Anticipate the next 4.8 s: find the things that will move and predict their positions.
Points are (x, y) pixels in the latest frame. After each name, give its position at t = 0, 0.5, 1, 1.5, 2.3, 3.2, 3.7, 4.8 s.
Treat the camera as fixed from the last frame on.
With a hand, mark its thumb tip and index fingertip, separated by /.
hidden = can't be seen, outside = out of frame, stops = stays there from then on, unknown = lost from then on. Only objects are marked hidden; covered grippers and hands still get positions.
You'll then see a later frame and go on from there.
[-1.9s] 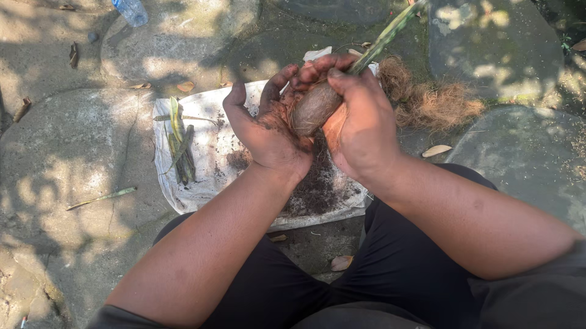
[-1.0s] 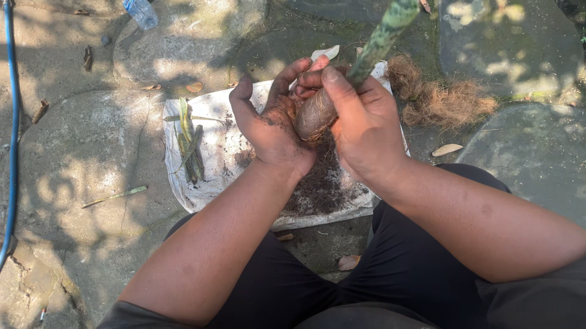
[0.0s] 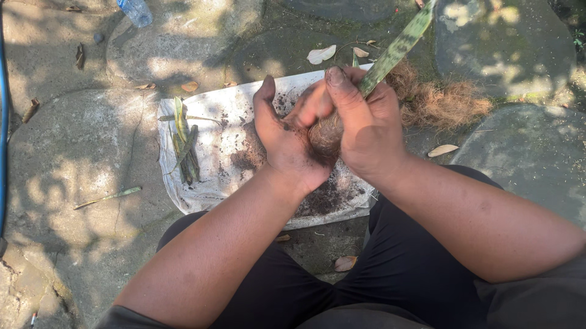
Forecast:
snake plant cutting with soil root ball: (343, 114) (326, 96) (340, 104) (340, 112) (343, 118) (330, 115) (326, 102) (346, 80)
left hand: (266, 88)/(332, 79) (239, 73)/(295, 62) (250, 97)/(303, 88) (260, 93)/(316, 87) (261, 92)/(322, 85) (251, 98)/(303, 92) (242, 84)/(286, 95) (248, 59)/(288, 58)
right hand: (335, 75)/(325, 110) (332, 64)/(309, 72) (315, 84)/(311, 116) (326, 83)/(313, 103) (306, 108)/(311, 115) (306, 101)/(310, 128) (297, 102)/(307, 97) (320, 54)/(325, 70)

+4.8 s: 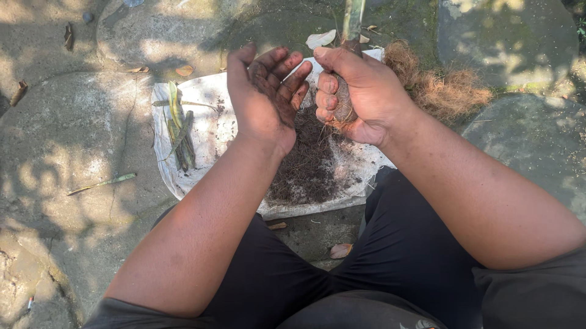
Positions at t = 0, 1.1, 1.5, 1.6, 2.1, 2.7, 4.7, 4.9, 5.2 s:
snake plant cutting with soil root ball: (346, 73) (293, 80) (290, 79) (288, 76) (340, 58) (329, 76) (303, 156) stops
large clump of brown coconut fiber: (417, 78) (417, 78) (417, 78) (417, 78) (417, 78) (417, 78) (370, 6) outside (295, 25)
left hand: (246, 50)/(286, 51) (312, 59)/(315, 72) (310, 48)/(312, 71) (311, 48)/(292, 63) (287, 34)/(293, 25) (272, 36)/(286, 42) (224, 32)/(244, 49) (237, 42)/(252, 56) (294, 54)/(263, 37)
right hand: (320, 46)/(324, 63) (384, 17)/(347, 44) (354, 37)/(327, 60) (351, 39)/(326, 59) (317, 54)/(321, 68) (350, 36)/(315, 96) (377, 7)/(386, 4) outside (328, 42)/outside

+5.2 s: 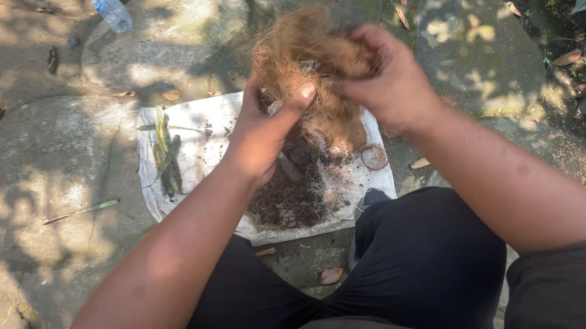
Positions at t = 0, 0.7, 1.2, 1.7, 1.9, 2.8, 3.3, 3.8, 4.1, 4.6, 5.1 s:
large clump of brown coconut fiber: (307, 69) (328, 95) (335, 106) (318, 105) (310, 102) (323, 105) (333, 135) (333, 140) (335, 132) (333, 125) (347, 113)
left hand: (303, 90)/(272, 71) (328, 125)/(291, 84) (309, 120)/(307, 106) (281, 99)/(280, 83) (269, 94)/(270, 81) (284, 102)/(269, 76) (334, 133)/(304, 102) (335, 140)/(325, 114) (327, 129)/(302, 104) (303, 106)/(321, 106) (328, 122)/(288, 107)
right hand: (335, 78)/(343, 35) (348, 115)/(339, 102) (360, 114)/(355, 85) (355, 122)/(359, 97) (352, 127)/(362, 103) (348, 128)/(364, 86) (351, 122)/(350, 110) (370, 107)/(363, 100) (371, 106)/(366, 87) (372, 105)/(359, 98) (352, 126)/(350, 97)

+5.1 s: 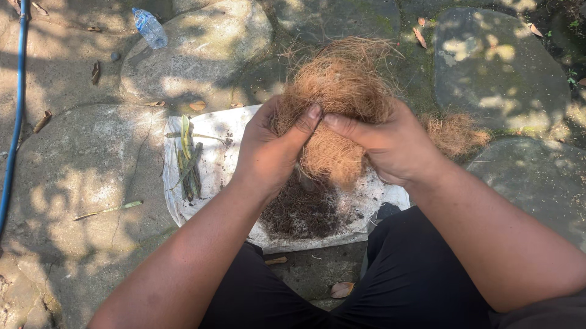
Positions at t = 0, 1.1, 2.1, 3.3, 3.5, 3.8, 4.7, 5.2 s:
large clump of brown coconut fiber: (334, 108) (331, 111) (308, 111) (317, 126) (320, 126) (319, 116) (310, 119) (297, 102)
left hand: (315, 115)/(282, 105) (314, 117)/(305, 113) (289, 96)/(291, 91) (311, 112)/(285, 97) (327, 123)/(311, 96) (314, 114)/(287, 89) (300, 109)/(289, 93) (270, 90)/(268, 76)
right hand: (336, 118)/(337, 93) (356, 104)/(347, 92) (325, 137)/(344, 100) (335, 123)/(345, 95) (342, 114)/(345, 100) (355, 94)/(362, 83) (321, 147)/(322, 125) (325, 118)/(338, 102)

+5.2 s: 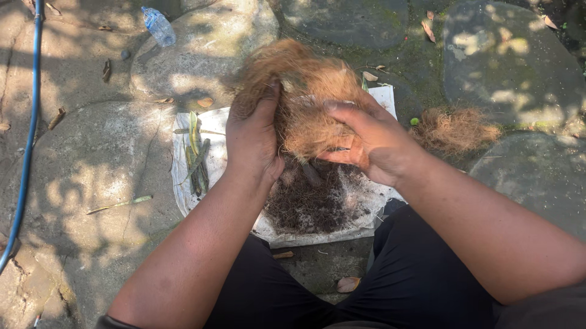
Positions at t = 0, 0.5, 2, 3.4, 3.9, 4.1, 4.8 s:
large clump of brown coconut fiber: (302, 96) (325, 122) (321, 100) (333, 91) (316, 94) (315, 93) (305, 85)
left hand: (275, 84)/(273, 70) (291, 108)/(243, 42) (301, 95)/(296, 93) (304, 96)/(287, 85) (294, 92)/(289, 81) (297, 92)/(279, 76) (305, 96)/(283, 76)
right hand: (330, 112)/(344, 96) (345, 118)/(342, 88) (331, 116)/(334, 89) (348, 96)/(348, 76) (350, 93)/(352, 77) (346, 98)/(338, 92) (342, 100)/(342, 86)

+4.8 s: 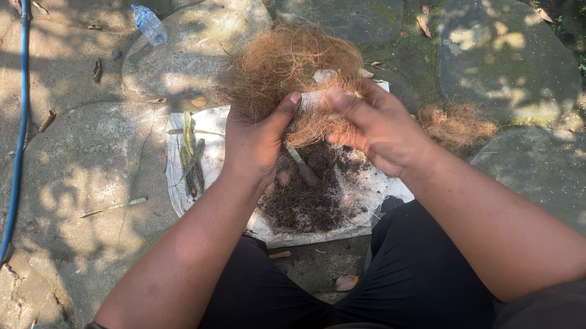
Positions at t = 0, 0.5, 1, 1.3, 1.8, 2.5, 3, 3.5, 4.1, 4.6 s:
large clump of brown coconut fiber: (298, 82) (295, 66) (318, 88) (317, 95) (322, 95) (310, 104) (309, 109) (303, 115) (294, 110) (289, 102)
left hand: (297, 94)/(276, 73) (296, 101)/(273, 85) (317, 122)/(273, 109) (312, 110)/(298, 93) (312, 113)/(303, 88) (291, 93)/(290, 87) (309, 110)/(298, 92) (299, 99)/(292, 85) (284, 92)/(288, 86) (267, 83)/(278, 77)
right hand: (336, 97)/(337, 82) (341, 97)/(336, 91) (332, 103)/(340, 76) (332, 112)/(330, 84) (345, 94)/(342, 73) (320, 124)/(322, 102) (345, 90)/(347, 94) (326, 109)/(333, 92) (313, 117)/(308, 105) (312, 124)/(327, 115)

